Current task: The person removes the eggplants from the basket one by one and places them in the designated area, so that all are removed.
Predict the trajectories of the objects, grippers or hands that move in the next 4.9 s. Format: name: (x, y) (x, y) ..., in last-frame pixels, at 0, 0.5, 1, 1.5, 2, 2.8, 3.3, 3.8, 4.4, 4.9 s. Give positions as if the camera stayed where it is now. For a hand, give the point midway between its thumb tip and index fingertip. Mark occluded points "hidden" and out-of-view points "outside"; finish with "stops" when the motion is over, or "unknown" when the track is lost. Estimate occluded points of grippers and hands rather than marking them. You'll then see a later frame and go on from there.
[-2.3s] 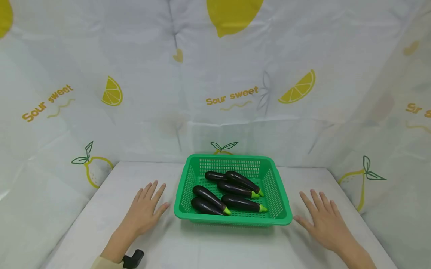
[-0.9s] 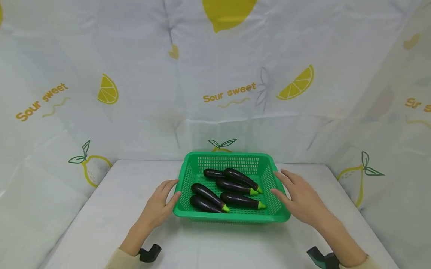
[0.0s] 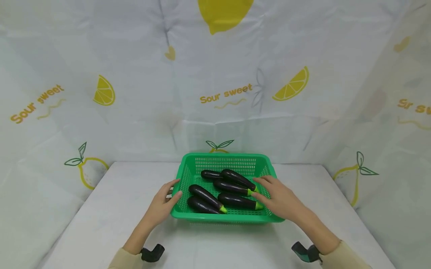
dark purple eggplant: (240, 201) (240, 201) (240, 201) (240, 201) (236, 200) (238, 200) (241, 196) (243, 190) (254, 186) (264, 178)
right hand: (258, 187) (250, 192) (245, 195) (244, 198) (241, 201) (241, 200) (244, 196) (248, 192) (259, 187) (269, 180)

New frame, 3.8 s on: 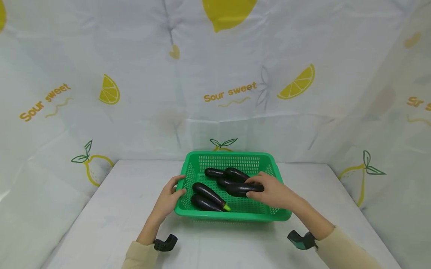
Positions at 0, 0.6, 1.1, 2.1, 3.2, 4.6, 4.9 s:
dark purple eggplant: (247, 189) (257, 185) (267, 177) (294, 164) (298, 182) (298, 187) (298, 189)
right hand: (252, 191) (263, 186) (273, 178) (302, 165) (305, 183) (303, 186) (302, 180)

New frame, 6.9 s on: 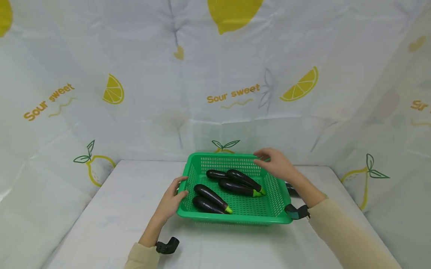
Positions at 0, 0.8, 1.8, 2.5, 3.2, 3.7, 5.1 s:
dark purple eggplant: (244, 179) (244, 179) (242, 178) (242, 173) (243, 171) (249, 171) (284, 181)
right hand: (259, 158) (244, 164) (240, 174) (237, 169) (238, 167) (246, 169) (284, 182)

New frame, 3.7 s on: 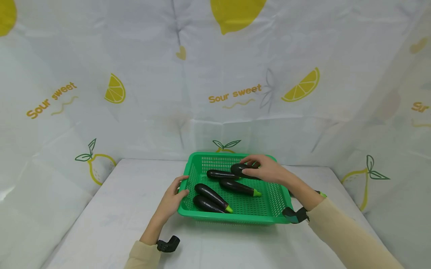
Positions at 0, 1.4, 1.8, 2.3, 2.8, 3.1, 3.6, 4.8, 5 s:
dark purple eggplant: (250, 171) (285, 181) (296, 183) (306, 184) (307, 189) (305, 195) (304, 200) (309, 201) (309, 201)
right hand: (247, 168) (284, 182) (296, 184) (306, 185) (307, 190) (305, 196) (303, 202) (303, 198) (303, 192)

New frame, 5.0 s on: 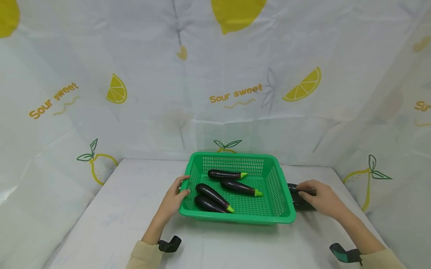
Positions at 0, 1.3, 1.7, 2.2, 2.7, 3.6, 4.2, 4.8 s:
right hand: (304, 192) (276, 166) (264, 161) (251, 162) (243, 165) (235, 178) (234, 183) (231, 183)

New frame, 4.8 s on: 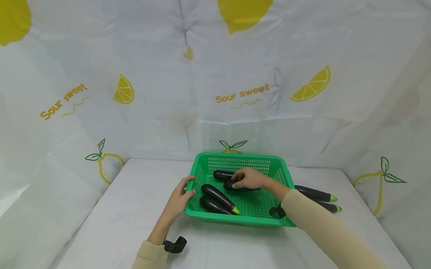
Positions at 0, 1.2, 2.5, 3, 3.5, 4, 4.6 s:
dark purple eggplant: (243, 185) (247, 176) (274, 175) (291, 179) (309, 186) (320, 193) (321, 202)
right hand: (237, 184) (242, 175) (273, 175) (291, 180) (309, 186) (321, 191) (321, 204)

